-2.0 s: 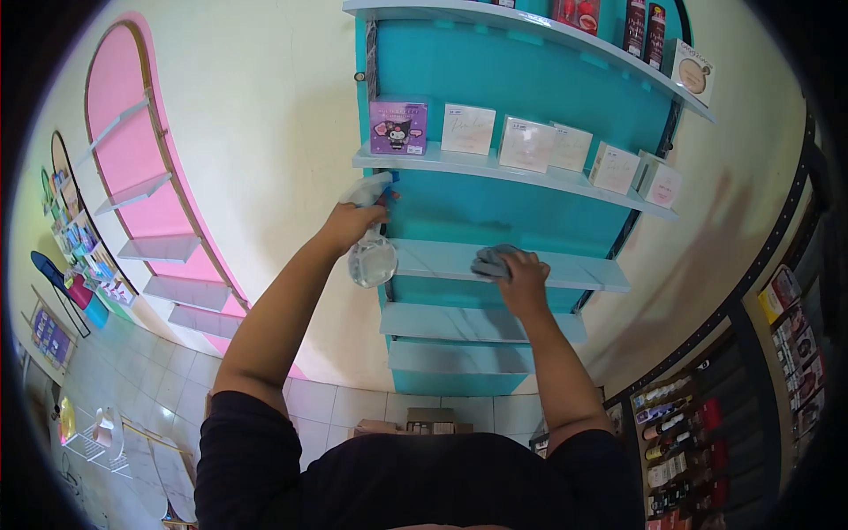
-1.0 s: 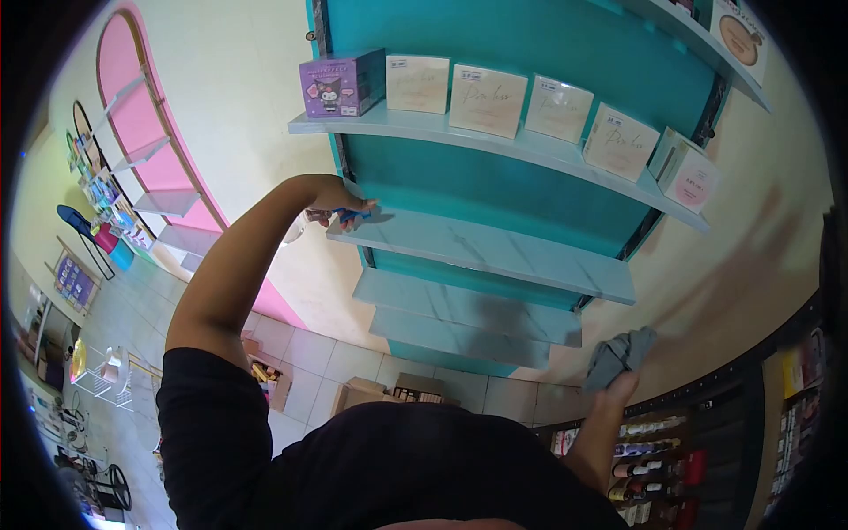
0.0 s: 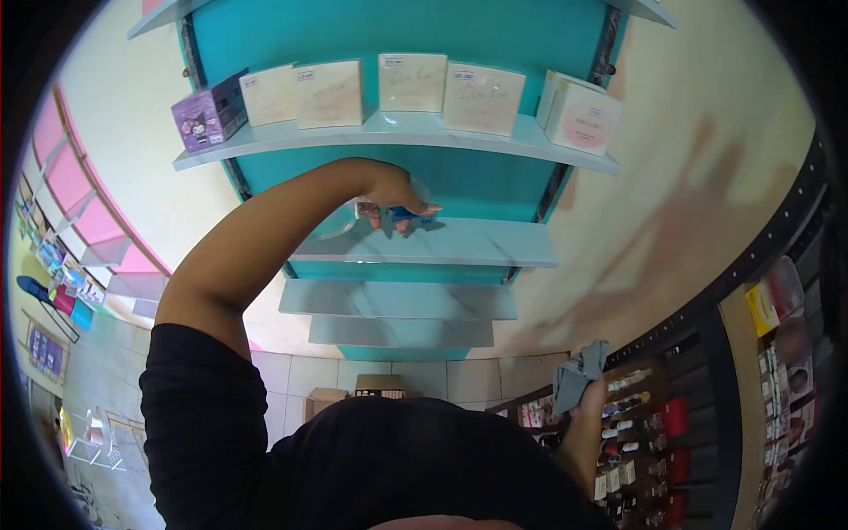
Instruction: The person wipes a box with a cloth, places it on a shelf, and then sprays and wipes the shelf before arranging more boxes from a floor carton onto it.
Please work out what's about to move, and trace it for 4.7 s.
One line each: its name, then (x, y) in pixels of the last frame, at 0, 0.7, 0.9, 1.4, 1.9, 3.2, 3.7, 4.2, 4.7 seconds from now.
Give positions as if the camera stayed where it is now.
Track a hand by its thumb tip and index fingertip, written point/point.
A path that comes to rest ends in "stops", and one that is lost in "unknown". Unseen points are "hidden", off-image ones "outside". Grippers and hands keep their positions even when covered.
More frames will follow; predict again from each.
clear spray bottle: (364, 212) (473, 215) (471, 215) (403, 223) (344, 282) (357, 314) (315, 289) (299, 288) (269, 281)
gray cloth: (578, 376) (543, 418) (541, 420) (523, 408) (483, 388) (482, 411) (454, 399) (410, 350) (347, 333)
left hand: (440, 214)/(416, 221) (554, 229)/(521, 230) (553, 230)/(523, 234) (492, 224)/(460, 231) (400, 247)/(411, 227) (389, 314)/(400, 303) (327, 277)/(323, 260) (303, 275)/(291, 249) (305, 324)/(321, 324)
right hand: (594, 363)/(583, 357) (557, 406)/(544, 399) (556, 408)/(543, 401) (538, 388)/(523, 384) (503, 374)/(489, 374) (503, 396)/(490, 397) (482, 377)/(467, 384) (440, 331)/(415, 336) (377, 297)/(352, 305)

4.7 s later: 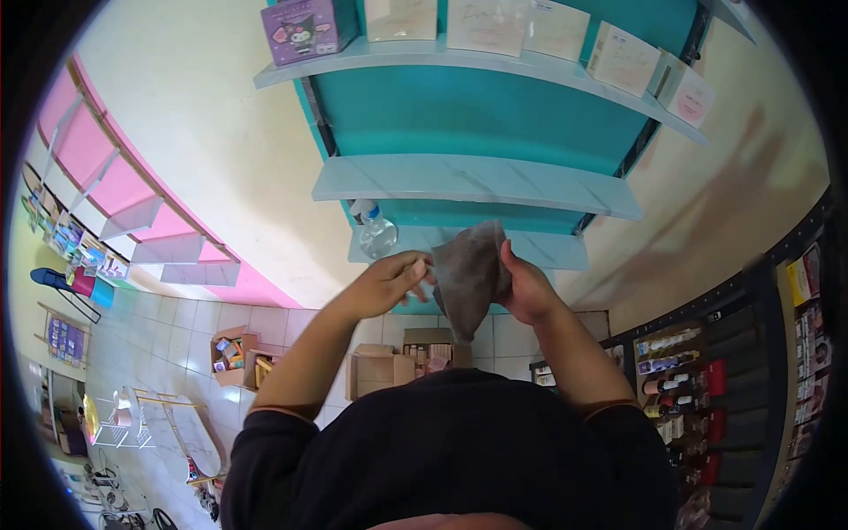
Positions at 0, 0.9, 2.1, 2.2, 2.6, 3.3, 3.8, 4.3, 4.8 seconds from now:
gray cloth: (469, 276) (350, 275) (346, 282) (343, 274) (333, 264) (320, 274) (334, 279) (339, 292) (339, 338)
left hand: (425, 266)/(434, 267) (320, 306)/(332, 275) (275, 224)/(300, 224) (269, 223)/(293, 223) (246, 221)/(266, 222) (233, 207)/(250, 209) (254, 236)/(249, 232) (266, 265)/(280, 241) (324, 291)/(328, 272)
right hand: (511, 236)/(469, 246) (379, 254)/(354, 244) (416, 225)/(412, 229) (411, 216)/(404, 220) (417, 206)/(402, 212) (402, 198)/(390, 195) (408, 245)/(390, 242) (407, 251)/(402, 240) (365, 275)/(355, 277)

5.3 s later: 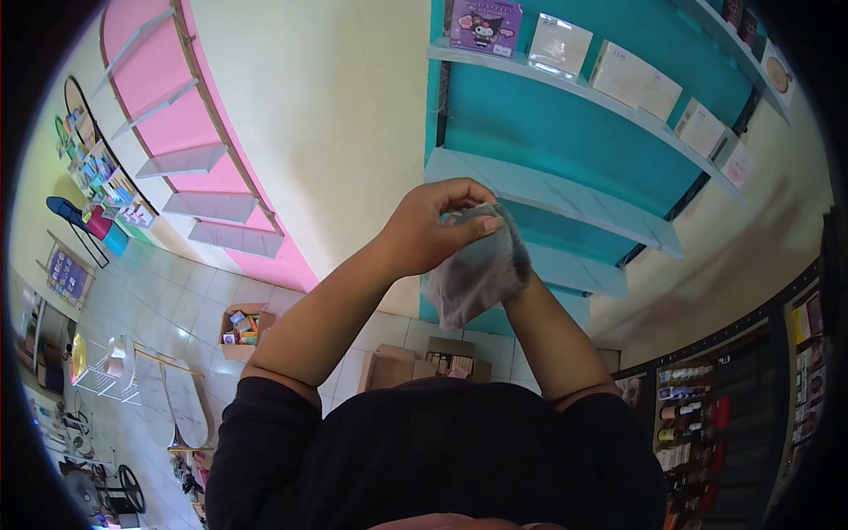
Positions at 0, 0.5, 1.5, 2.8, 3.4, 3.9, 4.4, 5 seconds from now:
gray cloth: (477, 268) (472, 220) (442, 194) (533, 175) (531, 184) (510, 180) stops
left hand: (492, 224)/(489, 210) (474, 170)/(473, 132) (404, 104)/(393, 118) (449, 162)/(449, 151) (509, 177)/(509, 174) (492, 171)/(478, 149) stops
right hand: (461, 223)/(436, 215) (526, 206)/(515, 197) (525, 247)/(525, 247) (607, 211)/(605, 199) (554, 198)/(554, 190) (525, 192)/(531, 167) (531, 199)/(536, 171) (530, 199)/(534, 172)

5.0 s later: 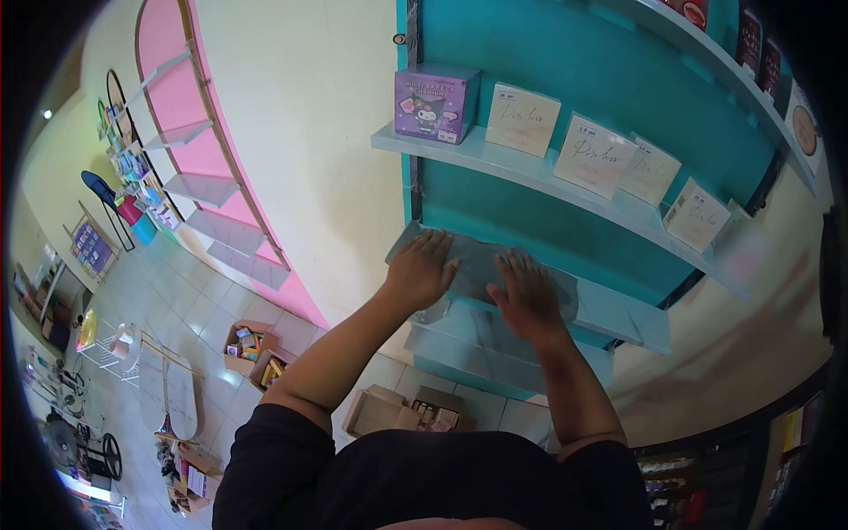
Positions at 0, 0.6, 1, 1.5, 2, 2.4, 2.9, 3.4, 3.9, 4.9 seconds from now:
gray cloth: (477, 269) (466, 268) (523, 279) (592, 302) (638, 315) (650, 320) (651, 324) (611, 307) (503, 282) (467, 258)
left hand: (457, 261)/(447, 235) (443, 261)/(431, 234) (502, 272)/(486, 242) (583, 305)/(570, 271) (636, 328)/(626, 293) (647, 340)/(646, 308) (647, 345)/(647, 313) (604, 317)/(599, 288) (480, 293)/(490, 266) (457, 257)/(443, 228)
right hand: (491, 289)/(503, 258) (476, 280)/(489, 252) (537, 287)/(544, 265) (605, 311)/(614, 287) (651, 327)/(667, 309) (657, 335)/(673, 320) (650, 345)/(664, 327) (614, 322)/(628, 303) (508, 303)/(519, 276) (479, 264)/(497, 245)

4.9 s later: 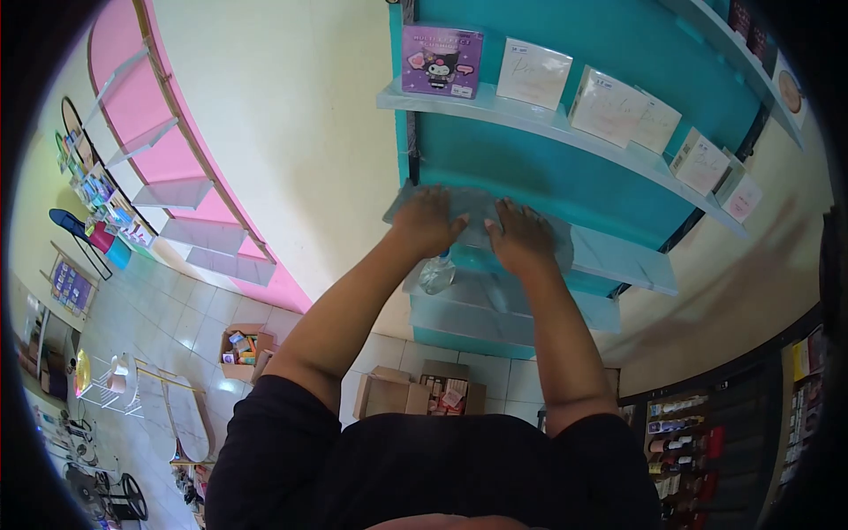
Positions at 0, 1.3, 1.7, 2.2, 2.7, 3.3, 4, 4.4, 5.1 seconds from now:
gray cloth: (476, 219) (589, 245) (635, 257) (662, 266) (674, 286) (655, 282) (543, 247) (456, 230) (482, 223)
left hand: (466, 219)/(446, 192) (584, 251)/(555, 213) (637, 272)/(615, 230) (670, 294)/(655, 252) (682, 303)/(677, 266) (646, 289)/(651, 268) (527, 257)/(541, 243) (433, 236)/(447, 222) (476, 226)/(450, 193)
right hand: (489, 223)/(502, 203) (604, 258)/(611, 232) (644, 276)/(656, 250) (661, 287)/(676, 261) (674, 300)/(670, 295) (660, 307)/(672, 296) (556, 265)/(565, 258) (464, 242)/(469, 237) (499, 235)/(501, 213)

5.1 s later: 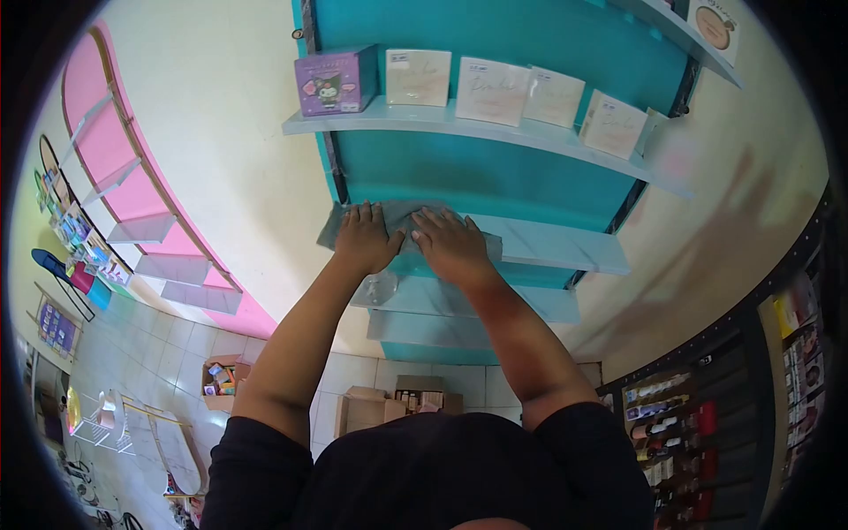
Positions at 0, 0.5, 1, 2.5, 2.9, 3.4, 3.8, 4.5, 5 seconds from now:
gray cloth: (404, 228) (520, 236) (601, 247) (388, 225) (391, 225) (468, 239) (567, 247) (521, 243) (588, 234)
left hand: (399, 231)/(375, 204) (516, 238)/(487, 209) (604, 257)/(589, 230) (371, 233)/(359, 217) (372, 245)/(367, 226) (445, 252)/(441, 228) (557, 266)/(551, 247) (495, 251)/(495, 226) (589, 250)/(577, 225)
right hand: (419, 237)/(420, 215) (537, 243)/(534, 223) (618, 260)/(619, 246) (381, 237)/(388, 212) (383, 245)/(385, 223) (485, 258)/(480, 234) (578, 271)/(577, 244) (532, 262)/(527, 235) (598, 249)/(598, 233)

